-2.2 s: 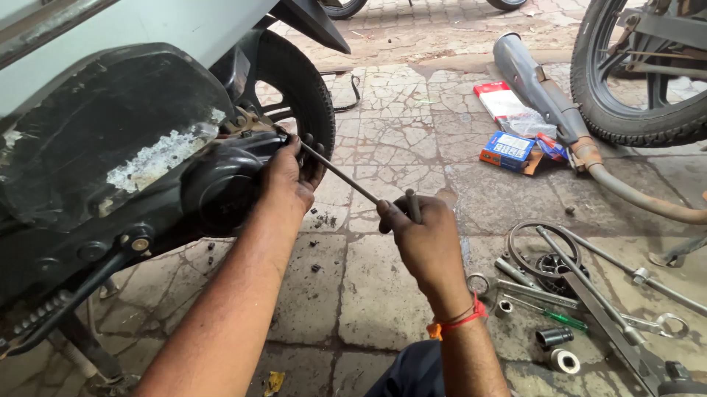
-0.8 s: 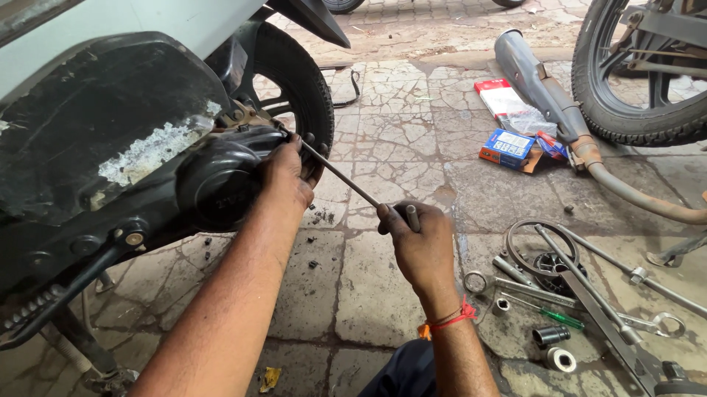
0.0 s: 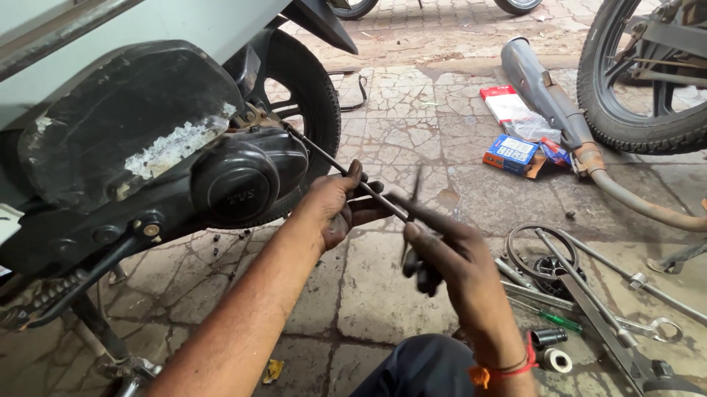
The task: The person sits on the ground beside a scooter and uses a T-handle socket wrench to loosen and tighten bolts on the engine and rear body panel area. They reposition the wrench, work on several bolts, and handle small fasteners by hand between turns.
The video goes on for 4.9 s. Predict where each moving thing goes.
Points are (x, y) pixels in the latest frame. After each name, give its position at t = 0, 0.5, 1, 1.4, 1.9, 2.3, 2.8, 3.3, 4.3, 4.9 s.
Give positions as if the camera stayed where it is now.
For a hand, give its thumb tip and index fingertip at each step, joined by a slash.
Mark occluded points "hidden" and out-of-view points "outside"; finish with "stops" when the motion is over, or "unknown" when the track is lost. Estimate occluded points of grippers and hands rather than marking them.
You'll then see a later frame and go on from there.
left hand: (357, 164)/(368, 177) (354, 155)/(366, 167) (352, 159)/(362, 167) (353, 158)/(361, 166) (351, 161)/(358, 168) (349, 159)/(356, 171) (347, 163)/(354, 167) (348, 160)/(354, 164) (343, 156)/(348, 165) (340, 159)/(346, 162)
right hand: (413, 231)/(401, 207) (405, 256)/(417, 188) (412, 245)/(416, 199) (423, 210)/(395, 240) (422, 226)/(415, 228) (429, 239)/(435, 201) (396, 242)/(423, 206) (400, 223)/(425, 204) (420, 226)/(427, 223) (394, 234)/(413, 223)

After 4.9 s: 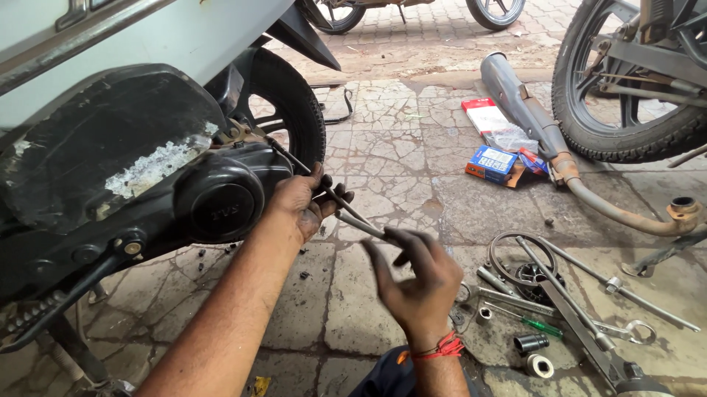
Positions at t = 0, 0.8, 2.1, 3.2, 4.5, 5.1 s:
right hand: (368, 241)/(387, 230) (395, 229)/(380, 243) (387, 230)/(378, 248) (393, 234)/(374, 246) (398, 244)/(389, 218) (380, 237)/(387, 239)

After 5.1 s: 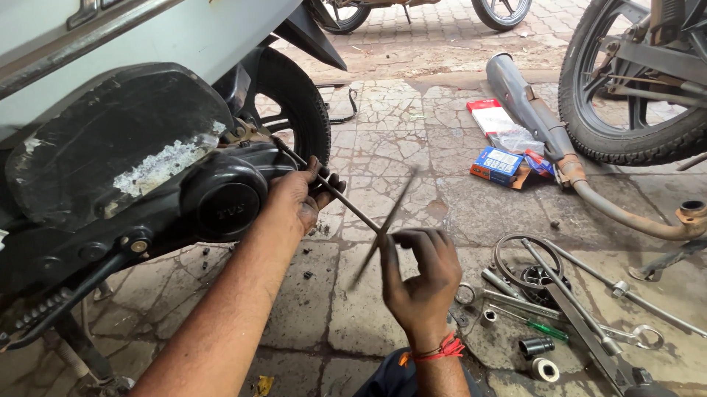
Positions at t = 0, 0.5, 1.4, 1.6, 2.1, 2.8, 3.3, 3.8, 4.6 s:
T-handle socket wrench: (345, 202) (343, 202) (316, 187) (329, 215) (348, 322) (336, 331) (345, 311) (350, 285) (320, 275)
small metal bolt: hidden hidden hidden hidden hidden (218, 352) (250, 282) (269, 250) (274, 209)
left hand: (317, 162)/(322, 165) (314, 159)/(318, 167) (254, 281)/(252, 288) (232, 351)/(216, 350) outside (218, 345)/(222, 344) (242, 281)/(245, 273) (261, 248)/(264, 245) (273, 213)/(279, 212)
right hand: (386, 237)/(393, 239) (374, 240)/(381, 224) (340, 211)/(363, 207) (356, 225)/(385, 221) (376, 320)/(399, 318) (373, 343)/(380, 324) (381, 332)/(387, 319) (384, 307)/(391, 300) (345, 331)/(339, 288)

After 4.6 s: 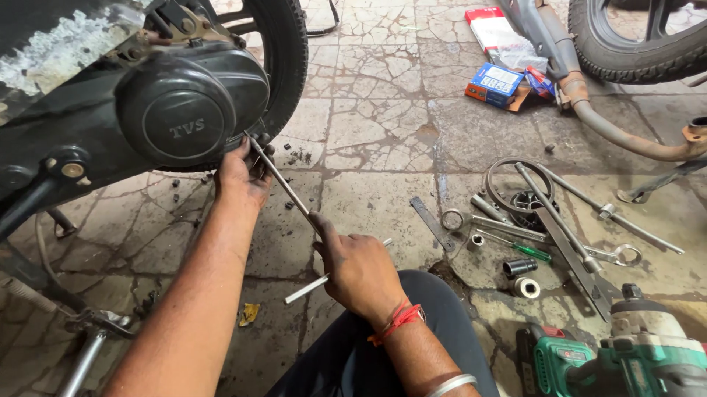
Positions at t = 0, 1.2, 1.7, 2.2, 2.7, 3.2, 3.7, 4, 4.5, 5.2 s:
T-handle socket wrench: (298, 204) (310, 209) (309, 208) (310, 211) (309, 214) (306, 211) stops
left hand: (245, 139)/(253, 138) (301, 183)/(312, 189) (295, 173)/(303, 179) (293, 177)/(298, 176) (287, 174)/(298, 182) (287, 164)/(293, 178) (278, 163)/(287, 176) (280, 161)/(287, 172) (279, 159)/(286, 172) (275, 158)/(281, 169)
right hand: (323, 258)/(317, 214) (365, 237)/(368, 238) (375, 243)/(342, 275) (343, 258)/(349, 255) (381, 233)/(341, 265) (321, 260)/(359, 241) (344, 256)/(341, 260) (328, 270)/(357, 236) (363, 245)/(342, 246) (363, 243)/(336, 259)

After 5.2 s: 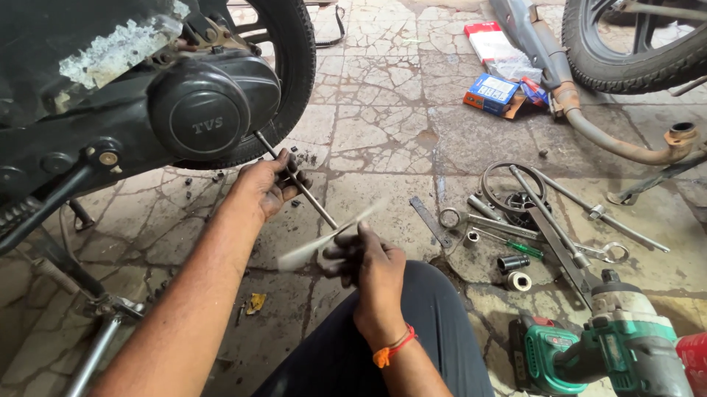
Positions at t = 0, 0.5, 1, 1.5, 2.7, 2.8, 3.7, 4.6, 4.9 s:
T-handle socket wrench: (309, 197) (310, 196) (307, 199) (308, 195) (304, 186) (314, 190) (312, 222) (256, 280) (260, 299)
small metal bolt: hidden hidden hidden hidden hidden hidden (192, 253) (152, 249) (146, 258)
left hand: (285, 151)/(290, 162) (285, 147)/(289, 156) (285, 150)/(288, 155) (282, 147)/(289, 153) (259, 262)/(240, 258) (253, 266)/(240, 263) (213, 240)/(205, 243) (124, 247)/(142, 249) (116, 254)/(129, 253)
right hand: (365, 225)/(340, 240) (336, 245)/(364, 208) (348, 220)/(333, 249) (319, 235)/(339, 238) (327, 196)/(320, 221) (338, 208)/(333, 232) (340, 237)/(341, 265) (301, 296)/(321, 329) (305, 329)/(332, 362)

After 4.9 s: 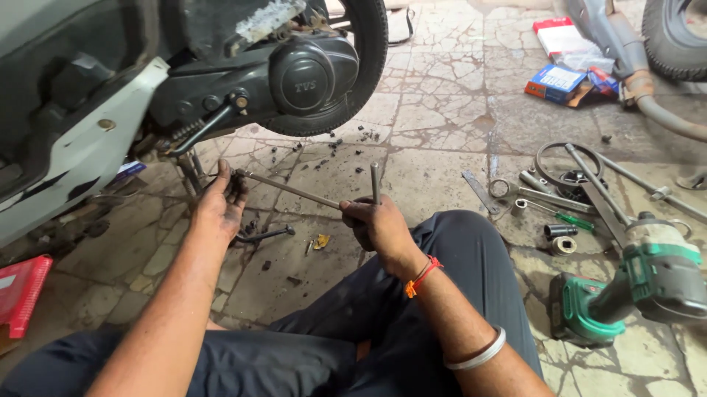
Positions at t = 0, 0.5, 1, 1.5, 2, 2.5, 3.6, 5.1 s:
T-handle socket wrench: (315, 198) (289, 222) (260, 229) (242, 187) (213, 149) (193, 130) (192, 133) (194, 98)
small metal bolt: (240, 173) (219, 188) (192, 174) (194, 120) (181, 88) (164, 79) hidden hidden
left hand: (224, 164)/(229, 170) (207, 176)/(216, 186) (183, 164)/(199, 176) (183, 107)/(202, 125) (177, 93)/(190, 96) (161, 91)/(169, 89) (159, 92)/(162, 91) (183, 92)/(193, 85)
right hand: (344, 201)/(361, 223) (315, 234)/(329, 259) (283, 252)/(289, 283) (237, 226)/(252, 246) (226, 209)/(235, 182) (211, 189)/(235, 162) (215, 188)/(233, 162) (182, 100)/(201, 119)

